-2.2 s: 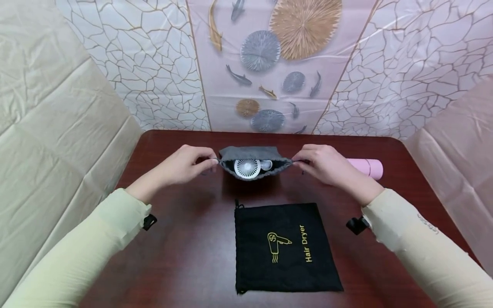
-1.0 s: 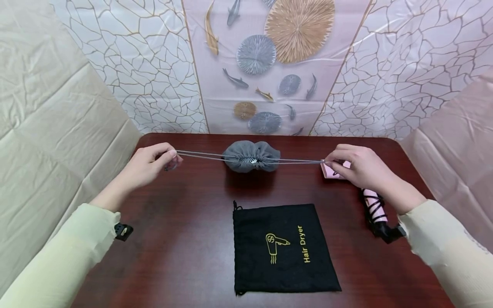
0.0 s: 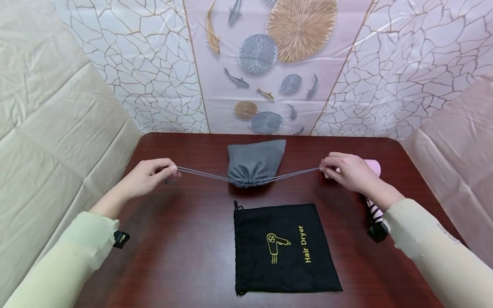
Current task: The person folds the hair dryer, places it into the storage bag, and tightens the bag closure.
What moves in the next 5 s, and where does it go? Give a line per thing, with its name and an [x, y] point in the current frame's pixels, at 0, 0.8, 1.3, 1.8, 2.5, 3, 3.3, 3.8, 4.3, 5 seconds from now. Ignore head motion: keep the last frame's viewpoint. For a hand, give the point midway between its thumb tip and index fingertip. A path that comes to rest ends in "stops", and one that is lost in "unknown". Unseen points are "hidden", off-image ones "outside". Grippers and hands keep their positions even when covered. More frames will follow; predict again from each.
pink folding hair dryer: [372, 169] [372, 169] [372, 169] [372, 169] [372, 169] [372, 169] [372, 169] [359, 172] [347, 175] [347, 176]
left hand: [184, 172] [209, 165] [224, 168] [228, 178] [228, 188] [226, 191] [228, 195] [231, 199] stops
right hand: [325, 170] [305, 159] [296, 171] [300, 181] [335, 184] [368, 186] [376, 190] [369, 189] [369, 189] [373, 189]

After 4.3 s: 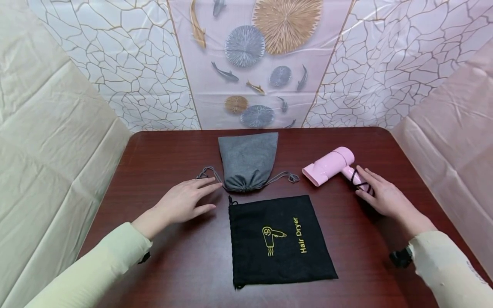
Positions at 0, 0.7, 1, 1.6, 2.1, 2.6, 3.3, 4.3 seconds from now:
pink folding hair dryer: [337, 165] [337, 166] [336, 165] [335, 166] [330, 166] [316, 170] [311, 170] [309, 170]
left hand: [223, 195] [225, 195] [226, 196] [227, 196] [229, 196] [229, 197] [229, 200] [232, 201]
right hand: [360, 179] [364, 179] [363, 178] [362, 177] [359, 178] [346, 175] [337, 167] [333, 167]

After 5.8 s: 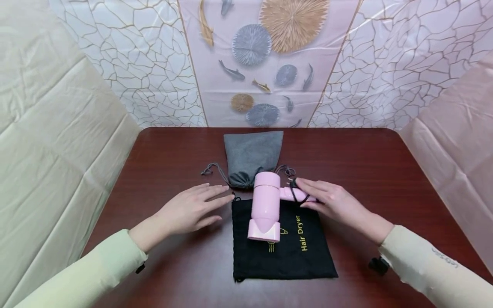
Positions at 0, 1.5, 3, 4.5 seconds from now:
pink folding hair dryer: [270, 201] [210, 216] [216, 220] [227, 227]
left hand: [232, 208] [210, 220] [214, 237] [231, 243]
right hand: [304, 192] [239, 203] [273, 200] [284, 200]

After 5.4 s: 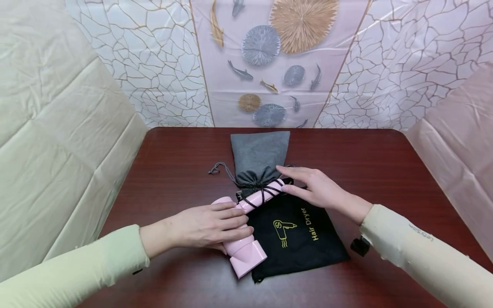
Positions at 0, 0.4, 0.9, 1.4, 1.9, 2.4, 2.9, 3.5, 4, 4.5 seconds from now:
pink folding hair dryer: [242, 223] [240, 217] [238, 211] [236, 211] [236, 210] [236, 210] [239, 213] [237, 213] [242, 207] [240, 207]
left hand: [245, 240] [244, 224] [241, 216] [241, 217] [239, 216] [238, 215] [243, 216] [240, 220] [247, 217] [245, 213]
right hand: [285, 178] [275, 168] [267, 173] [259, 185] [257, 187] [256, 187] [260, 188] [264, 190] [259, 185] [257, 186]

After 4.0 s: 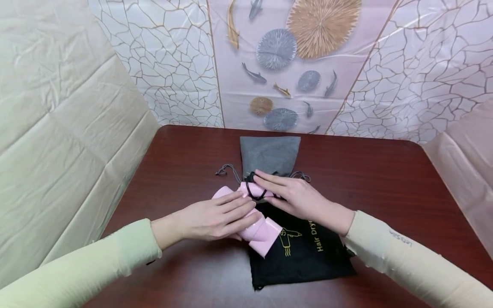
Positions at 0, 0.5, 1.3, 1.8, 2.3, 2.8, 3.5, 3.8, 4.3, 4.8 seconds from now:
pink folding hair dryer: [249, 212] [246, 212] [245, 207] [240, 206] [228, 208] [216, 210] [215, 207] [216, 209] [222, 211] [227, 212]
black hair dryer storage bag: [298, 241] [298, 241] [298, 241] [298, 241] [298, 241] [298, 241] [297, 237] [306, 233] [322, 225] [322, 225]
left hand: [253, 223] [252, 219] [253, 213] [250, 211] [236, 213] [224, 214] [220, 212] [222, 214] [230, 216] [233, 221]
right hand: [267, 190] [265, 192] [261, 189] [257, 191] [263, 191] [288, 206] [298, 225] [307, 221] [321, 213] [296, 217]

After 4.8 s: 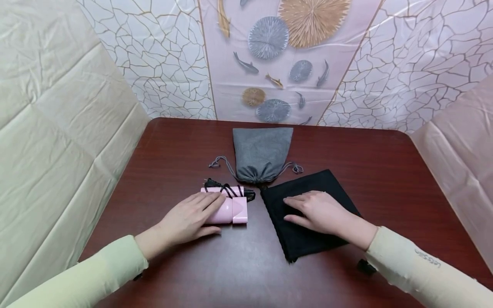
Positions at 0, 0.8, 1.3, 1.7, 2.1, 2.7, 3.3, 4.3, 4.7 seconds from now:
pink folding hair dryer: [221, 204] [223, 206] [227, 210] [233, 214] [247, 219] [261, 212] [268, 213] [280, 215] [281, 214]
left hand: [228, 213] [214, 216] [220, 217] [223, 221] [237, 228] [254, 221] [266, 220] [280, 227] [280, 226]
right hand: [289, 207] [279, 217] [291, 209] [299, 195] [300, 192] [298, 193] [296, 188] [296, 180] [295, 177]

